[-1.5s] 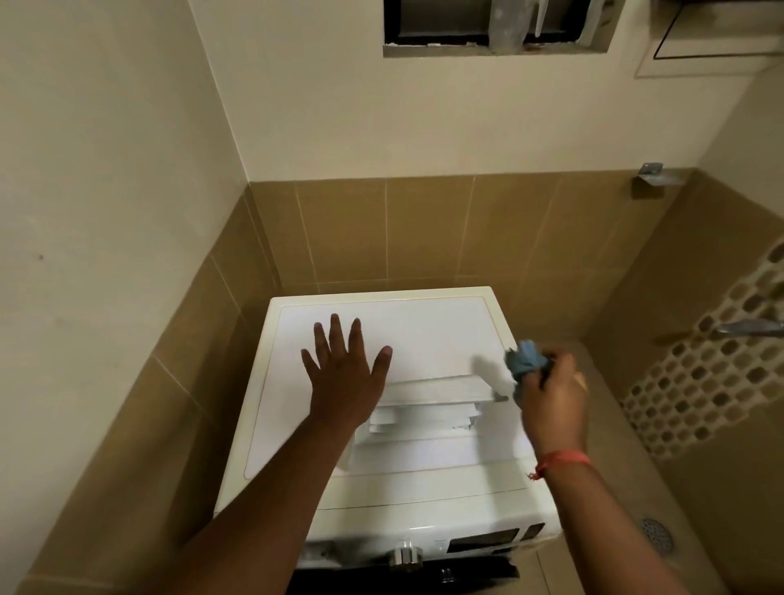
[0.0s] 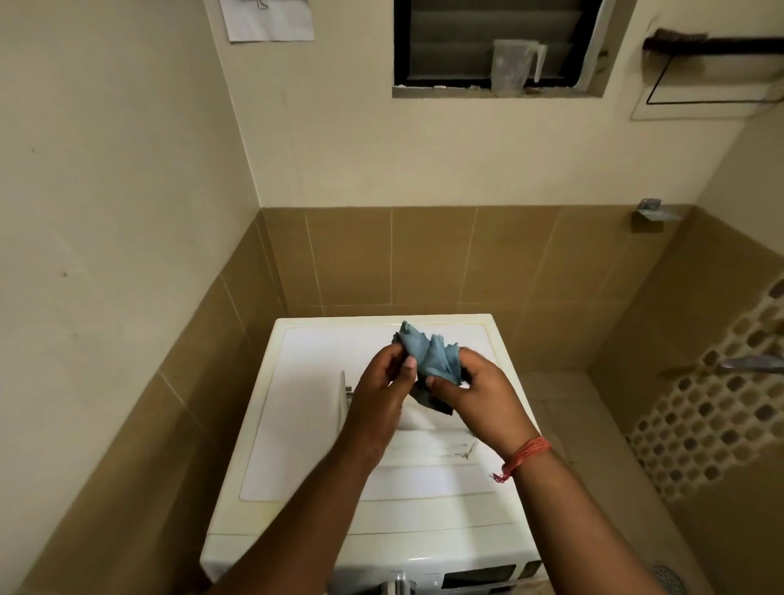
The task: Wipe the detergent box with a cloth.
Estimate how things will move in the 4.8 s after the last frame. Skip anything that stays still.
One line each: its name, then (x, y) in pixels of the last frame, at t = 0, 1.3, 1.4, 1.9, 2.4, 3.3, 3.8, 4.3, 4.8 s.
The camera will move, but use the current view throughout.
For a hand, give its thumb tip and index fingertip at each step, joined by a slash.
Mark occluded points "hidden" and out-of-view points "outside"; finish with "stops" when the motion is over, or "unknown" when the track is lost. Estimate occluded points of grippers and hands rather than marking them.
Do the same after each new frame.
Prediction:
blue cloth: (429, 362) (437, 394) (438, 388) (432, 387) (419, 413) (431, 411) (431, 408) (432, 404) (365, 411)
left hand: (414, 359)/(420, 344) (412, 371)/(409, 374) (405, 357)/(402, 369) (404, 352)/(399, 370) (386, 369)/(373, 367) (368, 357)/(358, 352) (363, 354)/(357, 351) (354, 351)/(352, 342) (339, 350)/(335, 339)
right hand: (429, 378)/(431, 370) (445, 371)/(456, 380) (447, 366)/(454, 376) (440, 373)/(446, 373) (434, 397)/(444, 385) (365, 417)/(371, 408) (368, 411)/(374, 409) (380, 399)/(378, 391) (369, 417)/(352, 413)

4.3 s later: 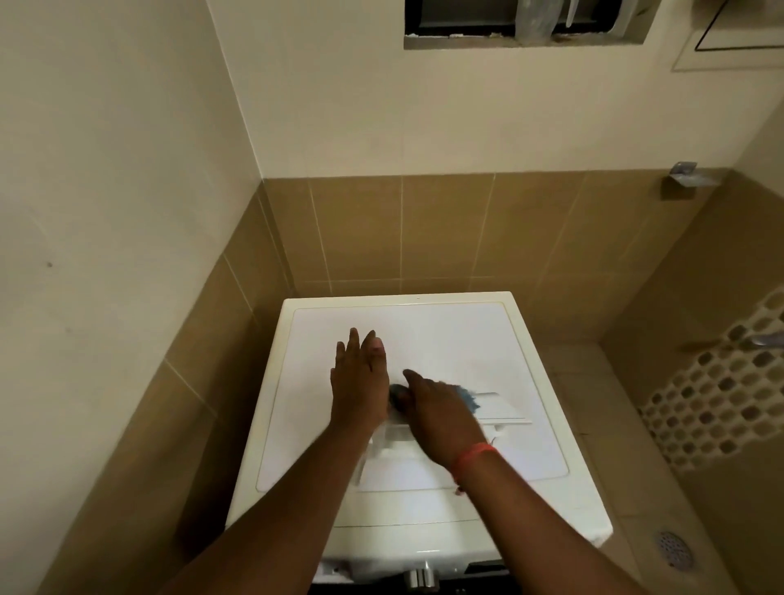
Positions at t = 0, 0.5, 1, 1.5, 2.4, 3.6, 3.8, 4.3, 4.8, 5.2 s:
white detergent drawer: (431, 429) (433, 429) (433, 429) (434, 430) (440, 442) (446, 444) (447, 444) (444, 443) (450, 444) (439, 426)
blue cloth: (458, 397) (386, 405) (384, 402) (382, 395) (389, 425) (384, 472) (386, 465) (382, 474) (537, 427) (520, 425)
left hand: (373, 341)/(369, 329) (356, 341)/(350, 326) (360, 341)/(348, 332) (361, 341)/(349, 332) (373, 344)/(357, 336) (377, 352)/(364, 345) (375, 369)/(351, 339) (377, 374)/(364, 343) (372, 358)/(381, 384) (365, 382)/(374, 358)
right hand: (402, 393)/(399, 383) (391, 412)/(373, 408) (379, 398)/(385, 405) (381, 385)/(383, 387) (398, 398)/(393, 409) (386, 463)/(384, 467) (391, 464)/(391, 464) (390, 472)/(385, 468) (564, 407)/(557, 408) (531, 413)/(527, 407)

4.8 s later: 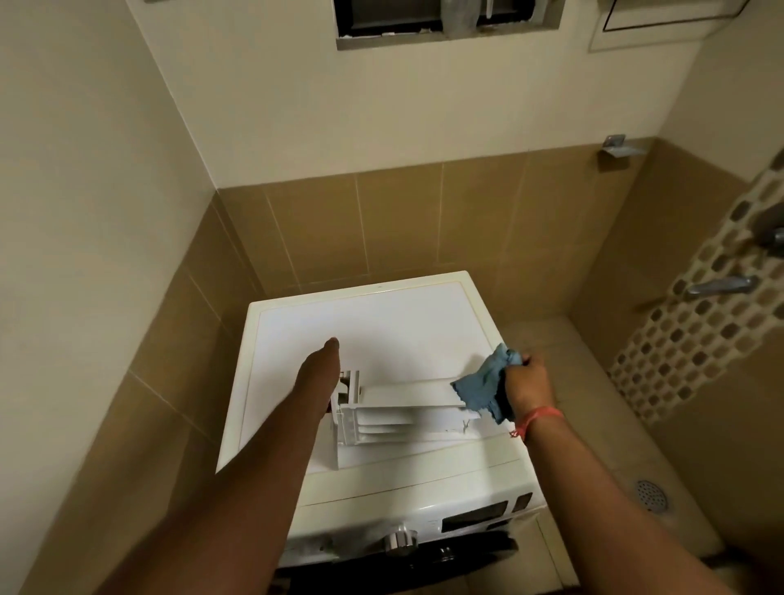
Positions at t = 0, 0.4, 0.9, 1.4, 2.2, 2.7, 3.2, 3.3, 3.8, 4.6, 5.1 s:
white detergent drawer: (410, 410) (396, 393) (391, 417) (386, 420) (384, 415) (381, 413) (379, 414) (378, 414) (379, 412) (381, 406) (383, 405)
blue cloth: (488, 384) (472, 384) (463, 385) (409, 413) (407, 410) (404, 408) (394, 417) (419, 419) (400, 405) (415, 380) (414, 369)
left hand: (330, 340)/(343, 365) (322, 361)/(329, 338) (325, 413)/(324, 387) (352, 382)/(329, 360) (347, 379)/(325, 353) (342, 376)/(320, 353) (339, 375)/(319, 353) (340, 376)/(321, 353) (343, 374)/(323, 353) stops
right hand: (509, 362)/(504, 364) (480, 371)/(476, 366) (474, 385)/(463, 378) (417, 441)/(393, 416) (388, 445)/(351, 417) (376, 432)/(353, 410) (384, 447)/(359, 427) (418, 439)/(396, 424) (405, 413)/(387, 399) (389, 399)/(373, 392) (416, 370)/(407, 368)

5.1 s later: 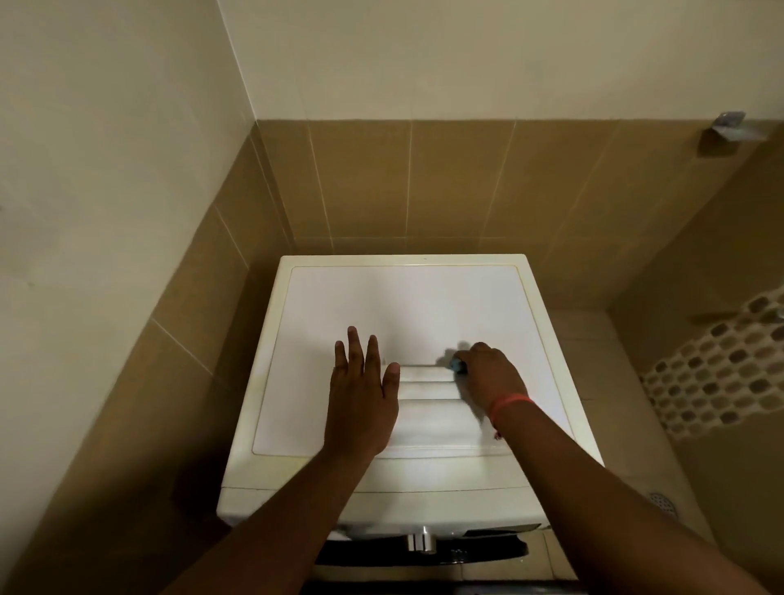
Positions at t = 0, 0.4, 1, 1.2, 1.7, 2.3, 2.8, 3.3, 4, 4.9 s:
blue cloth: (459, 364) (415, 366) (449, 388) (481, 392) (399, 369) (376, 352) (383, 410) (411, 433) (398, 392) (394, 418)
left hand: (393, 365)/(369, 332) (395, 365)/(372, 333) (394, 363)/(373, 333) (394, 364)/(374, 332) (345, 359)/(340, 338) (351, 356)/(348, 350) (347, 357)/(352, 353) (352, 357)/(356, 347) (362, 358)/(349, 354) (353, 357)/(349, 353)
right hand: (462, 367)/(450, 361) (420, 366)/(407, 363) (454, 405)/(431, 393) (486, 400)/(481, 396) (406, 351)/(394, 340) (376, 332)/(374, 337) (386, 392)/(379, 410) (415, 406)/(407, 414) (399, 376)/(392, 368) (386, 412)/(380, 407)

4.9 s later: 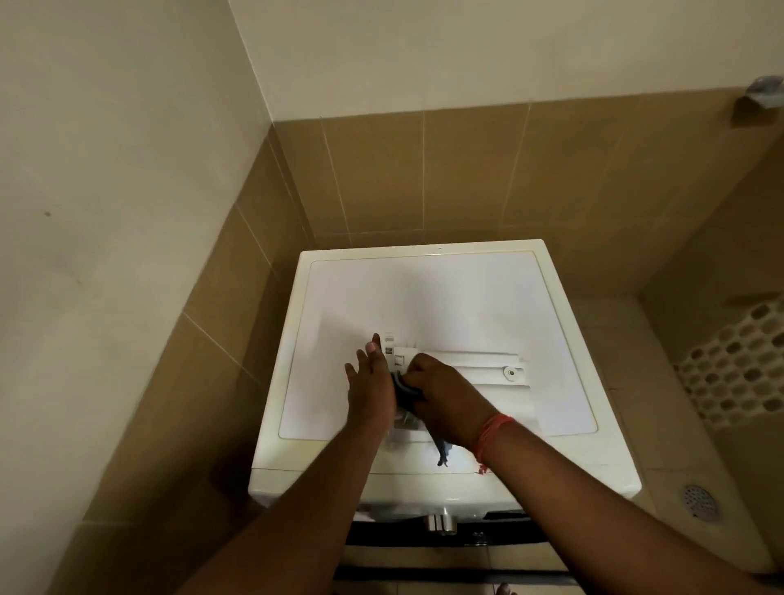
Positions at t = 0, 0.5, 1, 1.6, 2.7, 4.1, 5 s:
white detergent drawer: (453, 389) (456, 389) (455, 391) (458, 390) (448, 373) (456, 383) (452, 383)
blue cloth: (410, 400) (412, 413) (409, 368) (409, 414) (528, 412) (416, 375) (414, 417)
left hand: (369, 342)/(366, 341) (371, 342)/(370, 341) (380, 343)/(371, 344) (378, 342)/(373, 341) (358, 337)/(367, 343) (391, 315)/(375, 298) (382, 313)/(369, 300)
right hand: (402, 394)/(397, 390) (411, 413)/(406, 408) (421, 370)/(400, 347) (427, 444)/(417, 417) (524, 388)/(527, 380) (430, 400)/(408, 371) (425, 442)/(403, 400)

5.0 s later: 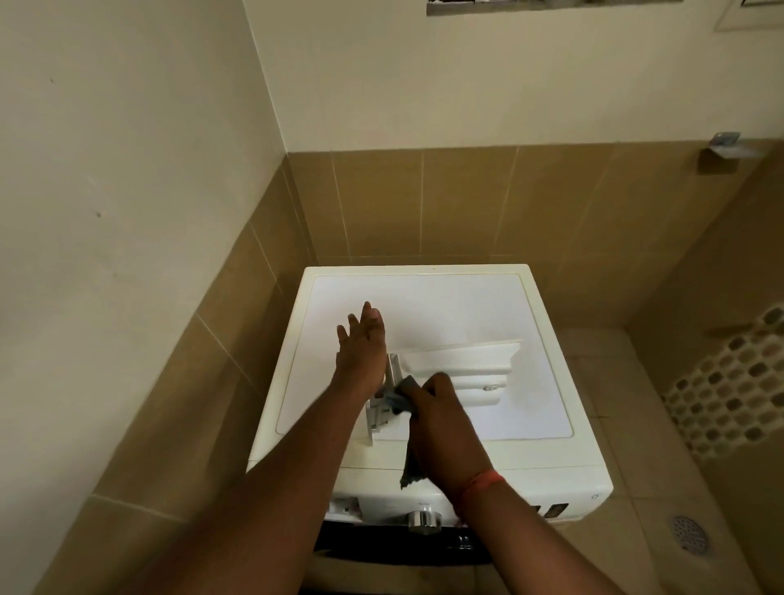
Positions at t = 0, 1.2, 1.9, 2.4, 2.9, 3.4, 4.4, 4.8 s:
blue cloth: (403, 407) (384, 365) (396, 391) (383, 400) (394, 370) (391, 366) (394, 363) (544, 361)
left hand: (377, 315)/(367, 305) (350, 317)/(379, 334) (362, 312)/(364, 315) (362, 313)/(370, 311) (364, 314)/(372, 311) (362, 313)/(370, 310) (370, 313)/(373, 318) (390, 316)/(380, 312)
right hand: (412, 430)/(394, 391) (390, 347)/(378, 344) (402, 387)/(394, 372) (393, 409)/(380, 395) (403, 356)/(396, 352) (395, 352)/(391, 356) (397, 376)/(390, 376) (543, 364)/(539, 347)

